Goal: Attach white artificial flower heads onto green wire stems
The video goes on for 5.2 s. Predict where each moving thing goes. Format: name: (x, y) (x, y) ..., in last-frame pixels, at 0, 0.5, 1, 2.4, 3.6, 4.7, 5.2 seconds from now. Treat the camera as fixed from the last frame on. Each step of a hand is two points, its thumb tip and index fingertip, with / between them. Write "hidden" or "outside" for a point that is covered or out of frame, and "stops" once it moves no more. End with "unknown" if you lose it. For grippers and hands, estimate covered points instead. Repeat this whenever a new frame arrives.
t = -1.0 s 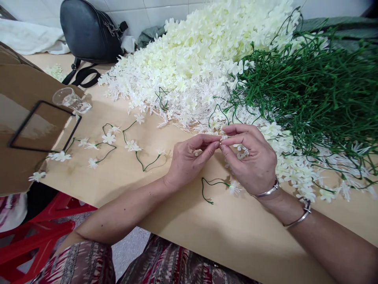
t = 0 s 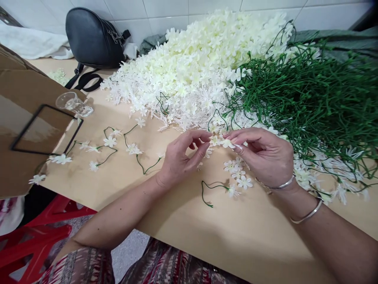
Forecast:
green forked wire stem with white flower: (204, 185) (204, 185) (204, 185) (204, 185) (219, 171) (216, 169) (213, 167)
white flower head: (223, 143) (220, 144) (217, 144) (224, 144) (240, 136) (225, 152) (220, 152)
left hand: (208, 144)/(212, 139) (224, 146)/(217, 149) (222, 143)/(212, 147) (227, 150)/(221, 149) (223, 155)/(223, 153) (222, 150)/(214, 153) (224, 151)/(214, 157)
right hand: (230, 143)/(230, 147) (223, 145)/(222, 146) (222, 147)/(225, 150) (224, 146)/(224, 145) (233, 137)/(237, 133) (219, 153)/(228, 150) (215, 154)/(223, 152)

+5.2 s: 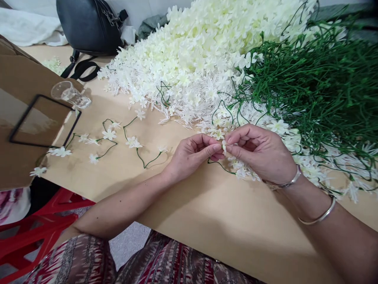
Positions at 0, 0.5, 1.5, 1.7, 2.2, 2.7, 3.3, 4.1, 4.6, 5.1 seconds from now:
green forked wire stem with white flower: (216, 162) (216, 163) (216, 166) (215, 167) (206, 160) (120, 183) stops
white flower head: (224, 146) (225, 146) (225, 149) (225, 149) (218, 135) (116, 165) stops
green forked wire stem: (221, 102) (221, 102) (221, 102) (221, 102) (221, 102) (221, 102) (213, 124) (204, 151) (198, 168) (198, 168)
left hand: (229, 145)/(217, 151) (230, 147)/(217, 151) (232, 148)/(219, 153) (232, 149)/(219, 153) (210, 128)/(209, 137) (189, 113)/(206, 121) (216, 134)/(214, 116) (222, 175)/(222, 174) (227, 156)/(220, 144) (229, 152)/(215, 149)
right hand: (218, 148)/(227, 146) (218, 150)/(228, 147) (220, 152)/(231, 151) (220, 152)/(231, 152) (238, 135)/(233, 130) (229, 137)/(228, 137) (228, 140)/(219, 138) (222, 140)/(213, 141) (222, 143)/(221, 143) (216, 147)/(217, 143)

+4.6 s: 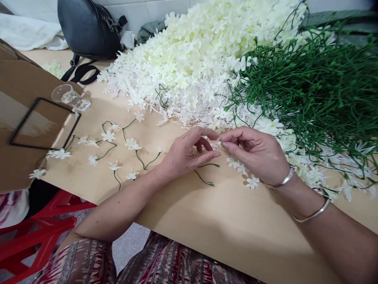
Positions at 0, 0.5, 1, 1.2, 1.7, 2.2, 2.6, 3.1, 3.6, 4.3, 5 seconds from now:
green forked wire stem: (197, 169) (197, 169) (197, 169) (197, 169) (197, 169) (197, 169) (197, 169) (197, 169) (197, 169) (197, 169) (200, 178)
white flower head: hidden hidden (217, 143) (216, 140) (218, 142) (220, 142) (219, 148) (222, 148) (220, 150) (240, 133) (237, 132)
left hand: (224, 156)/(217, 145) (226, 152)/(213, 149) (218, 141)/(212, 136) (217, 139)/(212, 137) (222, 140)/(219, 141) (225, 145)/(220, 144) (228, 158)/(215, 146) (228, 153)/(215, 148) (224, 149)/(217, 150) (214, 168)/(214, 162) (214, 162)/(209, 165)
right hand: (220, 144)/(219, 144) (214, 147)/(215, 143) (224, 137)/(228, 135) (218, 145)/(221, 141) (218, 145)/(227, 143) (218, 144)/(219, 130) (218, 146)/(216, 150) (217, 146)/(221, 148) (216, 146)/(219, 150) (237, 127)/(241, 130) (235, 129)/(237, 130)

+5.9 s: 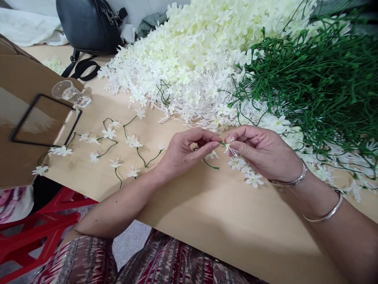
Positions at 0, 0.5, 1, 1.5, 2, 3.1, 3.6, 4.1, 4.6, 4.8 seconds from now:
green forked wire stem: (206, 161) (207, 161) (207, 163) (208, 162) (211, 155) (206, 183) (212, 165) stops
white flower head: (229, 148) (227, 146) (226, 145) (227, 141) (224, 139) (227, 180) (239, 185) stops
white flower head: hidden hidden hidden hidden hidden hidden hidden (219, 152) (219, 140) (218, 138)
left hand: (225, 145)/(219, 146) (228, 142)/(221, 147) (229, 144)/(221, 148) (231, 141)/(220, 145) (224, 138)/(217, 142) (229, 177)/(222, 176) (217, 149)/(219, 145) (222, 137)/(206, 136) (224, 133)/(206, 138) (223, 133)/(208, 138)
right hand: (220, 147)/(225, 145) (221, 144)/(223, 143) (218, 143)/(223, 142) (227, 135)/(225, 134) (223, 142)/(226, 131) (233, 146)/(239, 147) (234, 151)/(233, 160) (217, 152)/(215, 153) (221, 142)/(225, 145) (220, 144)/(224, 140)

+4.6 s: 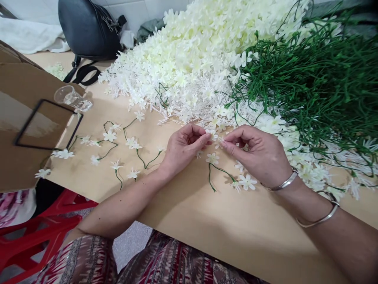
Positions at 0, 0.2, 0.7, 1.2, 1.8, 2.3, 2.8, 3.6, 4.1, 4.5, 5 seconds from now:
green forked wire stem: (210, 165) (210, 165) (210, 165) (210, 165) (210, 165) (210, 165) (210, 165) (218, 173) (209, 164) stops
white flower head: (236, 185) (236, 185) (236, 185) (236, 185) (236, 185) (236, 185) (236, 185) (236, 185) (224, 181) (231, 175) (234, 167)
white flower head: (217, 140) (216, 138) (218, 138) (217, 138) (222, 135) (223, 134) (226, 136) (240, 131) (238, 140) (230, 143) (222, 146)
left hand: (221, 134)/(204, 138) (220, 134)/(206, 139) (224, 137)/(209, 144) (225, 137)/(214, 143) (226, 138)/(215, 138) (224, 140)/(218, 137) (229, 141)/(219, 143) (216, 189)/(210, 190) (230, 155)/(220, 153) (227, 149)/(219, 150) (226, 150)/(213, 152)

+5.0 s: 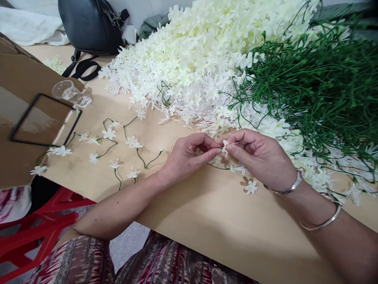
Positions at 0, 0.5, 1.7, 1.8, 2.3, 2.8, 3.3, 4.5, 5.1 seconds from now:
green forked wire stem: (211, 165) (210, 166) (213, 163) (214, 164) (131, 120) stops
small white plastic stamen: hidden hidden hidden hidden hidden (220, 137) (195, 124) (212, 137) (211, 135)
left hand: (230, 152)/(216, 154) (229, 154)/(215, 155) (229, 153)/(220, 155) (230, 155)/(221, 155) (165, 107)/(189, 99) (228, 151)/(222, 138) (205, 124)/(197, 129) (221, 139)/(214, 139) (223, 137)/(213, 139)
right hand: (219, 148)/(224, 148) (216, 150)/(221, 151) (216, 153)/(223, 153) (216, 153)/(224, 152) (244, 125)/(243, 129) (226, 140)/(222, 143) (203, 168)/(195, 165) (235, 132)/(229, 126) (240, 131)/(243, 117)

